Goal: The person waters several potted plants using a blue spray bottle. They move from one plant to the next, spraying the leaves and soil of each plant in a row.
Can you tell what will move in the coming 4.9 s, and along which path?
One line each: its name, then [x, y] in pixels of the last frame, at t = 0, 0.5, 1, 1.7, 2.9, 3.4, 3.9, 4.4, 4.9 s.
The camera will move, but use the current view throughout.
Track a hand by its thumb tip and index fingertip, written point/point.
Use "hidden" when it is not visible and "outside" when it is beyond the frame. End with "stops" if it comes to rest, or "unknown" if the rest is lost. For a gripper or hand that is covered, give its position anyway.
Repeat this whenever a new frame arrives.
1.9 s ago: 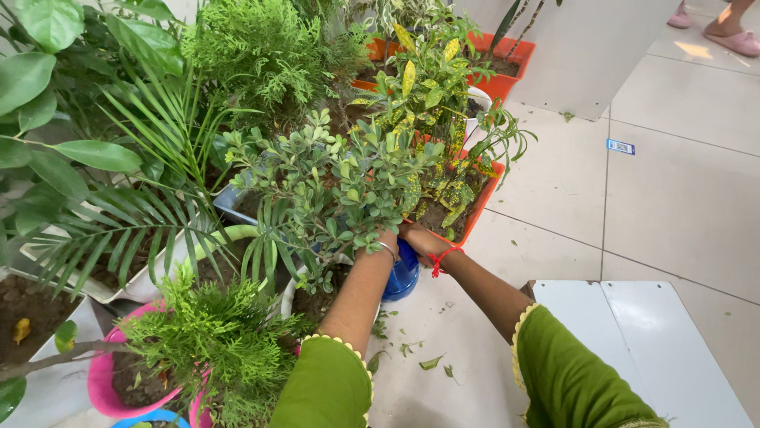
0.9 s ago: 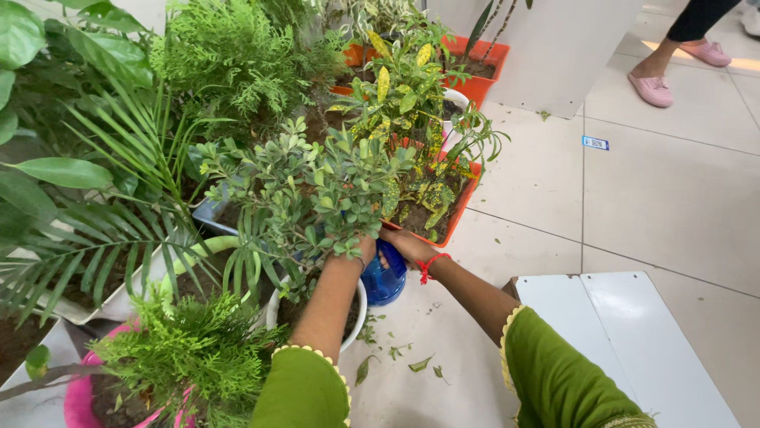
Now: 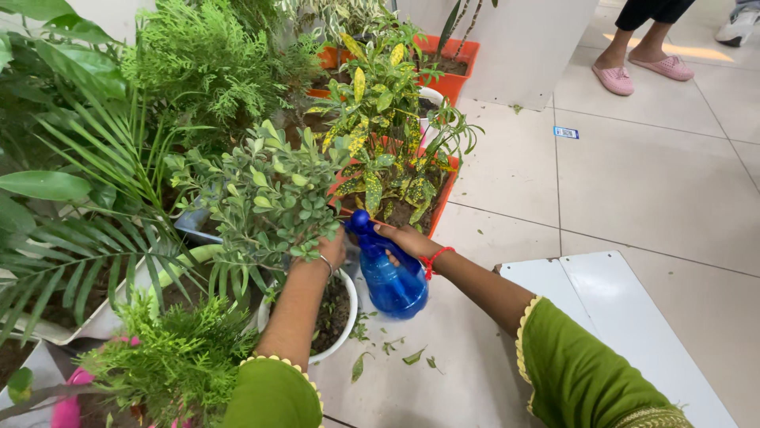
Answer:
blue spray bottle: [388, 272] [393, 272] [392, 271] [405, 283] [397, 291] [407, 293] [404, 287] [410, 289] [406, 298]
left hand: [337, 243]/[335, 218] [346, 248]/[346, 199] [342, 256]/[341, 201] [363, 225]/[354, 220] [365, 282]/[363, 277] [370, 271]/[369, 248] [374, 238]/[370, 231] [388, 260]/[381, 259] [386, 270]/[379, 266]
right hand: [377, 226]/[384, 250] [382, 226]/[389, 250] [391, 215]/[391, 242] [387, 221]/[384, 240] [399, 220]/[395, 239] [408, 239]/[405, 255] [399, 232]/[396, 251] [395, 236]/[390, 249] [395, 237]/[390, 253]

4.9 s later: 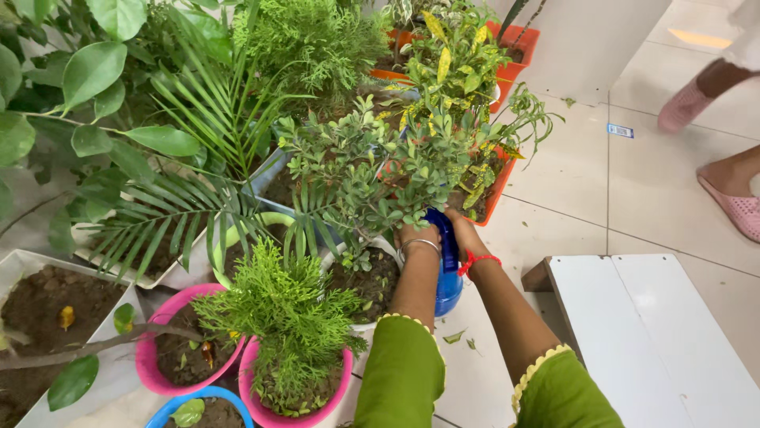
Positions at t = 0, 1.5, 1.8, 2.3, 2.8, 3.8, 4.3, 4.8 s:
blue spray bottle: [446, 269] [450, 258] [452, 258] [453, 261] [453, 259] [453, 255] [452, 256] [458, 253]
left hand: [429, 240]/[422, 236] [442, 241]/[430, 234] [443, 241]/[430, 235] [438, 239]/[427, 232] [439, 238]/[428, 233] [440, 239]/[430, 237] [440, 240]/[427, 235] [446, 231]/[438, 231]
right hand: [445, 209]/[438, 224] [444, 205]/[442, 221] [447, 197]/[439, 217] [444, 207]/[439, 222] [447, 203]/[439, 216] [446, 204]/[441, 221] [446, 202]/[439, 217] [457, 193]/[448, 213]

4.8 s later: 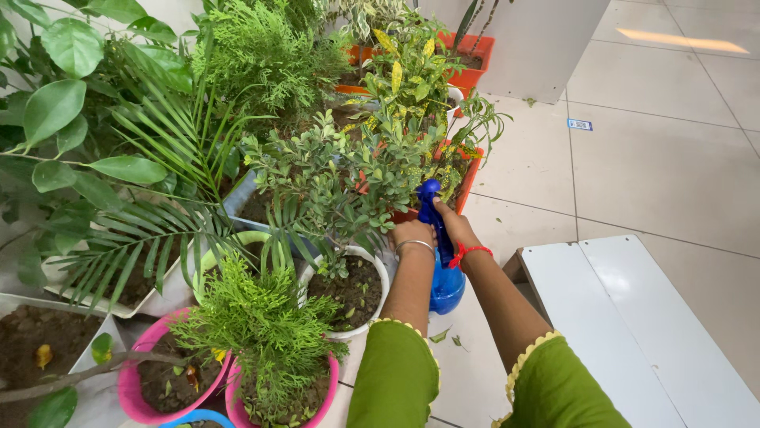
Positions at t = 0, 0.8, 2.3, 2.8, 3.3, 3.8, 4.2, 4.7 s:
blue spray bottle: [444, 259] [444, 259] [454, 274] [450, 286] [431, 313] [433, 309] [433, 314] [442, 309]
left hand: [432, 239]/[424, 240] [432, 244]/[423, 243] [390, 254]/[388, 250] [356, 250]/[358, 239] [367, 250]/[369, 241] stops
right hand: [437, 201]/[430, 221] [436, 206]/[429, 224] [460, 222]/[455, 235] [430, 251]/[444, 270] [400, 280]/[418, 299] [406, 278]/[424, 296] [411, 276]/[429, 295] [415, 271]/[435, 292]

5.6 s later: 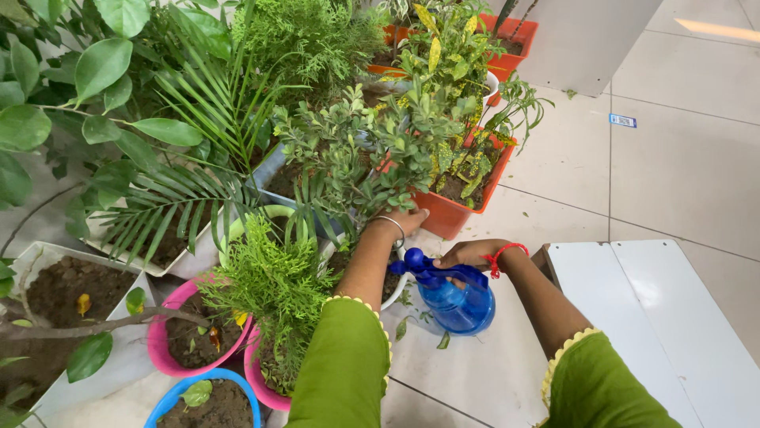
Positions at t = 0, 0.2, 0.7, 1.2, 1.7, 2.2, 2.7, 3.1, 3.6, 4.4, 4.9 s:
left hand: [426, 214]/[416, 220] [426, 210]/[412, 227] [424, 202]/[418, 225] [430, 197]/[428, 220] [439, 197]/[436, 219] [443, 197]/[439, 217] [447, 200]/[442, 220] [446, 203]/[438, 221] [438, 198]/[431, 219] [441, 195]/[434, 215] [441, 199]/[433, 222]
right hand: [432, 263]/[445, 280] [430, 263]/[449, 280] [430, 266]/[446, 282] [434, 265]/[450, 282] [431, 260]/[447, 279] [442, 264]/[452, 279] [442, 262]/[453, 277] [445, 265]/[454, 277] [443, 254]/[452, 271] [442, 247]/[453, 264] [445, 249]/[456, 264]

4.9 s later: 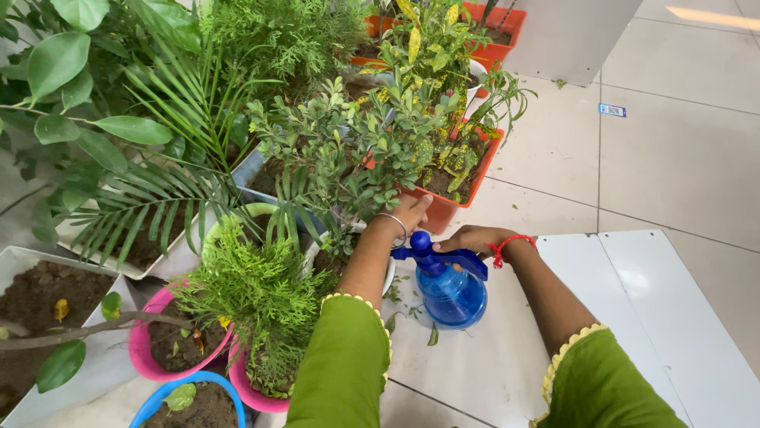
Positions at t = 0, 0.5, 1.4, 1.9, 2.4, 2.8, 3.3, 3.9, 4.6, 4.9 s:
left hand: [429, 198]/[422, 221] [428, 198]/[420, 219] [431, 221]/[409, 231] [424, 230]/[402, 230] [422, 227]/[401, 226] [419, 223]/[399, 235] [414, 223]/[405, 225] [415, 225]/[405, 230] [429, 228]/[424, 226] [432, 227]/[431, 227]
right hand: [433, 248]/[445, 263] [441, 240]/[448, 254] [434, 235]/[445, 259] [424, 239]/[437, 260] [426, 239]/[436, 257] [423, 236]/[434, 255] [418, 236]/[430, 256] [416, 236]/[430, 261] [427, 240]/[435, 263] [435, 243]/[440, 260]

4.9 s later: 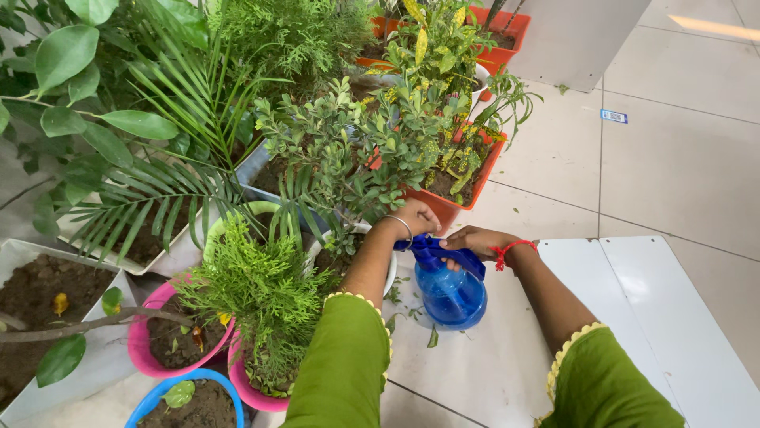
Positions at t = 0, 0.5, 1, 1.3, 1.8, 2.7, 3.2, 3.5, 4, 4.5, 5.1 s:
blue spray bottle: [449, 285] [450, 285] [450, 285] [449, 286] [451, 288] [437, 293] [443, 273] [461, 209] outside hidden hidden
left hand: [437, 228]/[436, 227] [435, 230]/[438, 224] [438, 234]/[443, 226] [435, 235]/[442, 227] [433, 239]/[441, 231] [408, 220]/[403, 204] [423, 199]/[420, 199] [456, 153]/[449, 145] outside unknown
right hand: [441, 243]/[445, 261] [438, 240]/[444, 261] [436, 238]/[445, 261] [439, 243]/[444, 260] [439, 249]/[444, 265] [423, 241]/[437, 265] [438, 225]/[451, 254] [467, 174]/[474, 204] outside/[591, 10] unknown

